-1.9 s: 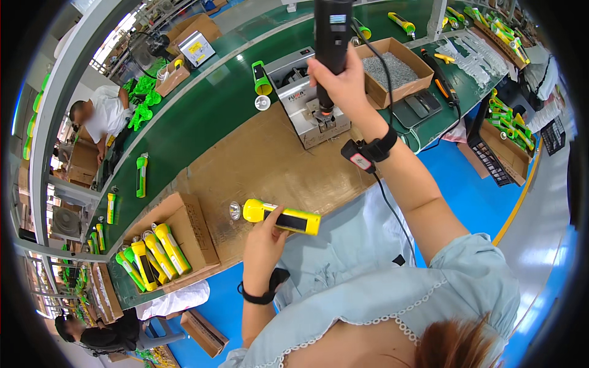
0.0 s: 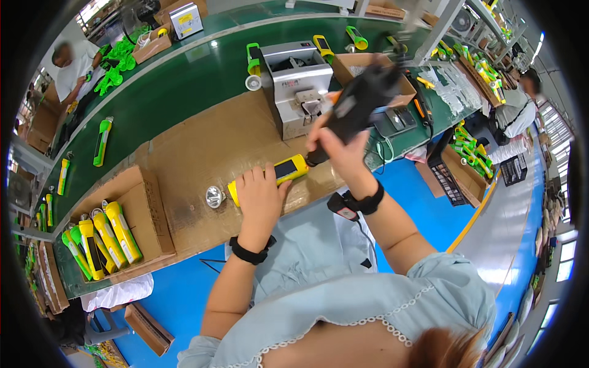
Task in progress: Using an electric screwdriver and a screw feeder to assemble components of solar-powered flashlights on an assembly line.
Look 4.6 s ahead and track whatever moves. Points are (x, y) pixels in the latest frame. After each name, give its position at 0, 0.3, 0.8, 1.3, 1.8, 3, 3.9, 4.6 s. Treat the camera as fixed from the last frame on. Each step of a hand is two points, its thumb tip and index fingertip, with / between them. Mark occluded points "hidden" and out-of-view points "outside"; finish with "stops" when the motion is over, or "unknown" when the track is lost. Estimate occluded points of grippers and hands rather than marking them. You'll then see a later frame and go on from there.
black electric screwdriver: (359, 104) (370, 42) (352, 67) (347, 41) (362, 83) (347, 97) (365, 42) (354, 96)
yellow solar flashlight: (269, 178) (270, 179) (271, 183) (271, 182) (272, 183) (274, 184) (273, 180) (286, 175)
left hand: (285, 181)/(266, 163) (288, 183)/(270, 165) (288, 189)/(272, 169) (291, 189)/(272, 171) (291, 189)/(272, 171) (294, 195)/(277, 172) (279, 191)/(265, 170) (280, 191)/(268, 171)
right hand: (317, 130)/(329, 95) (337, 50)/(354, 29) (319, 79)/(331, 52) (314, 57)/(332, 45) (322, 100)/(335, 68) (313, 118)/(322, 90) (335, 46)/(350, 22) (312, 117)/(319, 77)

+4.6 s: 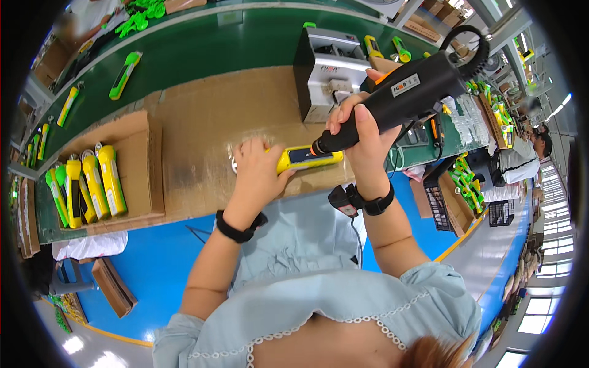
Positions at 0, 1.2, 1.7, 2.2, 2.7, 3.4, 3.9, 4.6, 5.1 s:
black electric screwdriver: (398, 97) (429, 90) (385, 51) (382, 91) (352, 75) (351, 85) (353, 92) (362, 103) (360, 109)
yellow solar flashlight: (299, 157) (305, 158) (304, 158) (298, 162) (293, 161) (290, 163) (290, 165) (296, 167) (296, 171)
left hand: (289, 173)/(282, 149) (280, 173)/(277, 148) (273, 175)/(276, 148) (270, 176)/(279, 146) (279, 178)/(279, 146) (282, 179)/(279, 148) (283, 180)/(282, 153) (291, 182)/(286, 157) (290, 188)/(290, 164)
right hand: (354, 105)/(367, 70) (372, 91)/(391, 57) (365, 44)/(378, 40) (333, 103)/(351, 68) (307, 94)/(322, 65) (305, 101)/(321, 71) (307, 110)/(322, 76) (339, 130)/(331, 81) (345, 140)/(321, 90)

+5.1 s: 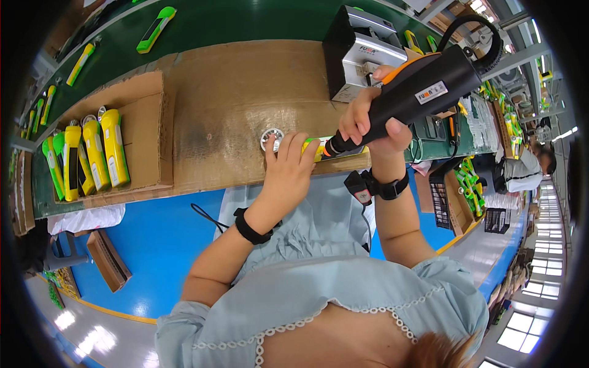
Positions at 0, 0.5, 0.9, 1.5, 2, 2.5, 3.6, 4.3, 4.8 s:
black electric screwdriver: (412, 97) (408, 84) (364, 59) (359, 55) (417, 98) (445, 130) (450, 94) (435, 112) (437, 106)
yellow solar flashlight: (322, 149) (322, 141) (322, 133) (339, 132) (295, 51) (322, 24) stops
green solar flashlight: (156, 29) (156, 29) (156, 29) (156, 29) (156, 29) (174, 18) (331, 146) (329, 142) (327, 142)
left hand: (310, 166)/(315, 142) (315, 155)/(315, 134) (312, 146)/(307, 120) (298, 148)/(296, 123) (275, 86)/(255, 74) (180, 23)/(170, 21) (303, 151)/(297, 127) (318, 152)/(316, 128) (317, 155)/(317, 127)
right hand: (395, 125)/(372, 69) (362, 101)/(371, 60) (319, 84)/(334, 60) (325, 86)/(344, 43) (386, 119)/(400, 85) (411, 127)/(435, 102) (418, 87)/(433, 75) (402, 116)/(413, 88) (400, 108)/(415, 88)

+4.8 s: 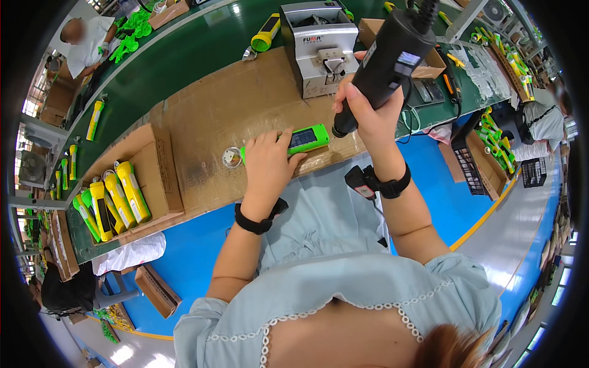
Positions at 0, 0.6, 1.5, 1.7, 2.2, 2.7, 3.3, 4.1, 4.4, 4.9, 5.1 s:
black electric screwdriver: (387, 66) (377, 68) (390, 66) (376, 56) (373, 65) (370, 67) (347, 64) (354, 11) (376, 37) (400, 96) (396, 92)
green solar flashlight: (287, 144) (291, 156) (280, 145) (279, 146) (280, 146) (281, 148) (280, 150) (288, 143) stops
left hand: (302, 156)/(293, 130) (300, 167)/(295, 139) (294, 153)/(293, 127) (308, 153)/(303, 130) (312, 151)/(306, 129) (315, 152)/(309, 131) (322, 151)/(315, 132) stops
right hand: (342, 87)/(357, 58) (328, 91)/(368, 67) (364, 88)/(356, 38) (358, 82)/(343, 34) (346, 90)/(335, 47) (353, 98)/(337, 52) (322, 92)/(318, 60) (336, 1)/outside (348, 38)/(347, 17) (358, 107)/(365, 71) (349, 102)/(359, 73)

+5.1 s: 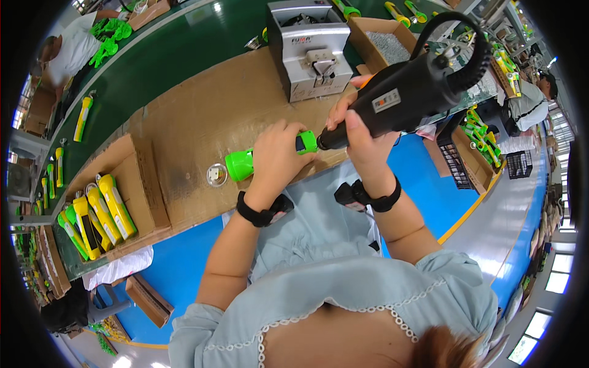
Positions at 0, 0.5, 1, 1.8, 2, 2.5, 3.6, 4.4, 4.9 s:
black electric screwdriver: (391, 101) (354, 99) (373, 4) (327, 77) (319, 72) (272, 61) (370, 38) (333, 101) (338, 113)
green solar flashlight: (271, 154) (264, 158) (272, 152) (283, 156) (281, 156) (276, 154) (286, 154) (274, 155) (274, 152)
left hand: (312, 156)/(303, 134) (307, 155)/(299, 138) (287, 161)/(278, 134) (274, 170)/(264, 145) (274, 170)/(265, 146) (273, 168)/(262, 143) (271, 171)/(262, 146) (274, 170)/(263, 144) (282, 178)/(277, 167)
right hand: (341, 112)/(352, 80) (312, 124)/(327, 90) (348, 2)/outside (291, 90)/(288, 53) (277, 90)/(275, 58) (240, 100)/(240, 80) (338, 35)/(343, 19) (285, 128)/(289, 84) (354, 140)/(308, 79)

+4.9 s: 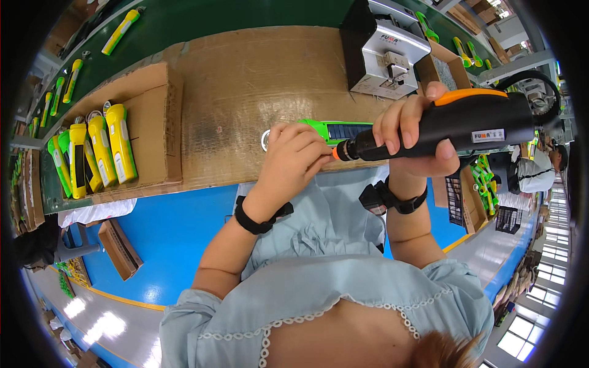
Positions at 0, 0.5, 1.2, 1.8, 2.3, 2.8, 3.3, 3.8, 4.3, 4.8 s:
black electric screwdriver: (446, 129) (480, 140) (480, 135) (471, 128) (467, 127) (468, 127) (434, 110) (398, 92) (476, 137) (448, 114)
green solar flashlight: (329, 133) (344, 132) (354, 138) (343, 136) (345, 136) (348, 136) (333, 138) (323, 139) (304, 121) outside
left hand: (328, 162)/(329, 150) (326, 147)/(323, 143) (323, 148)/(318, 141) (319, 146)/(315, 142) (320, 149)/(317, 143) (323, 148)/(319, 138) (326, 156)/(325, 122) (309, 145)/(309, 122) (289, 142)/(279, 126) (314, 31)/(285, 14)
right hand: (450, 157)/(429, 86) (472, 166)/(457, 96) (441, 144)/(440, 96) (442, 138)/(428, 85) (435, 135)/(425, 86) (428, 138)/(421, 86) (372, 119)/(388, 76) (347, 108)/(362, 75) (450, 139)/(458, 94) (418, 116)/(432, 85)

